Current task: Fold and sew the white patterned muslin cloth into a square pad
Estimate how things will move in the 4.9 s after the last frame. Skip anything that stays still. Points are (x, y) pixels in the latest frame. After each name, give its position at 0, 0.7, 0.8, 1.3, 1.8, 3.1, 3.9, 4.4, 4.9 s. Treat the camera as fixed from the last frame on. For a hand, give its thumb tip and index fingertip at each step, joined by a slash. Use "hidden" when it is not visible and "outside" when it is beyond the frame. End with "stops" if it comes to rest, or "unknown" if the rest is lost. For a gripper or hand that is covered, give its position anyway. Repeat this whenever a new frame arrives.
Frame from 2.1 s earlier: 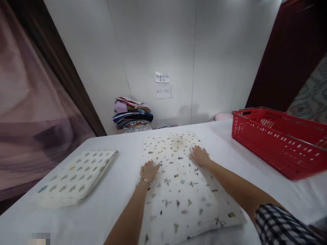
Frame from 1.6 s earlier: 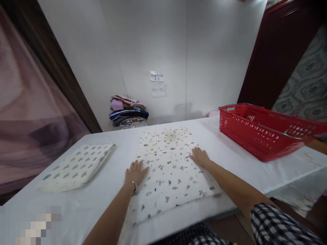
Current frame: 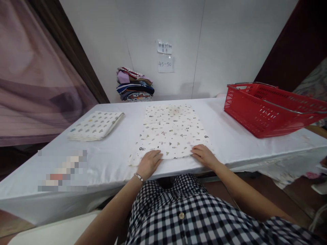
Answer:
left hand: (161, 159)/(162, 155) (167, 156)/(171, 152) (165, 154)/(170, 151) (169, 156)/(173, 156) (177, 152)/(179, 152) (173, 155)/(177, 155) (173, 155)/(176, 155) (171, 156)/(176, 156) (176, 150)/(178, 151)
right hand: (193, 155)/(189, 152) (190, 149)/(189, 151) (191, 149)/(189, 150) (187, 151)/(184, 149) (187, 146)/(185, 145) (192, 154)/(184, 148) (198, 150)/(192, 150) (207, 153)/(203, 154) (211, 146)/(207, 146)

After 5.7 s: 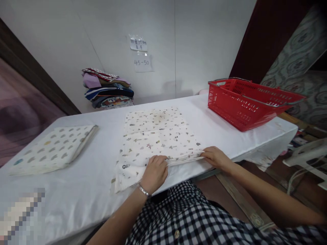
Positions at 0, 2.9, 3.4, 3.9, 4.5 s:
white muslin cloth with small mixed prints: (156, 135) (138, 120) (139, 82) (147, 96) (155, 127)
left hand: (165, 168)/(168, 168) (66, 78)/(70, 98) outside/(62, 19) unknown
right hand: (205, 158)/(201, 159) (196, 69)/(192, 72) (174, 17)/(178, 26) (184, 91)/(183, 93) (195, 141)/(192, 140)

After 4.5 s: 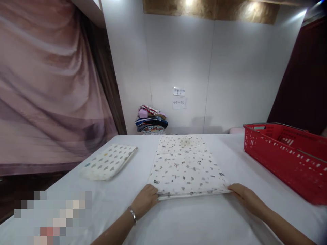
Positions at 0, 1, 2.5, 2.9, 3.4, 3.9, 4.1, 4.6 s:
left hand: (160, 199)/(155, 200) (181, 201)/(183, 202) (187, 200)/(188, 202) (170, 203)/(171, 201) (186, 202)/(187, 199) (203, 198)/(204, 199) (202, 202)/(204, 200) (184, 204)/(190, 202)
right hand: (232, 191)/(227, 188) (214, 201)/(209, 196) (217, 200)/(211, 197) (233, 203)/(226, 199) (234, 199)/(229, 197) (237, 203)/(232, 201) (239, 207)/(231, 200) (241, 202)/(235, 199)

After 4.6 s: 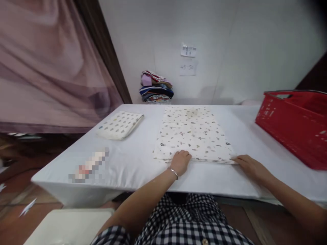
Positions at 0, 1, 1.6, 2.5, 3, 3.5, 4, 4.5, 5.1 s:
left hand: (186, 160)/(191, 159) (154, 158)/(153, 160) (153, 157)/(152, 154) (152, 156)/(150, 152) stops
right hand: (238, 162)/(233, 160) (172, 161)/(169, 159) (160, 152)/(160, 156) (157, 154)/(157, 156) (154, 157)/(154, 159) (155, 157)/(155, 157) (155, 158)/(154, 159) (155, 157)/(154, 159) (157, 160)/(152, 160)

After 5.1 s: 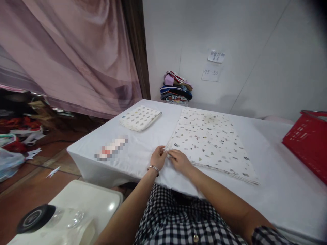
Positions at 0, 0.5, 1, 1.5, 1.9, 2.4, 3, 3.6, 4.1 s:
left hand: (167, 152)/(165, 147) (165, 152)/(166, 147) (173, 155)/(174, 154) (176, 158)/(176, 156) (173, 155)/(176, 155) (177, 158)/(177, 157) (177, 158)/(176, 159) (177, 158)/(177, 160) (192, 160)/(191, 161)
right hand: (172, 157)/(167, 156) (200, 166)/(194, 165) (188, 161)/(185, 161) (186, 158)/(184, 160) (187, 158)/(184, 157) (187, 158)/(184, 158) (185, 159)/(185, 161) (194, 161)/(190, 161) (207, 164)/(203, 164)

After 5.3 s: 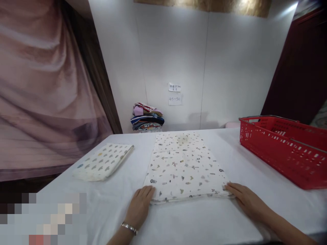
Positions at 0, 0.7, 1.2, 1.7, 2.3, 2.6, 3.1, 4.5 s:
left hand: (143, 200)/(155, 190) (139, 207)/(150, 198) (151, 193)/(155, 182) (162, 180)/(159, 171) (149, 172)/(148, 168) stops
right hand: (238, 196)/(226, 187) (240, 202)/(230, 195) (216, 192)/(208, 180) unknown

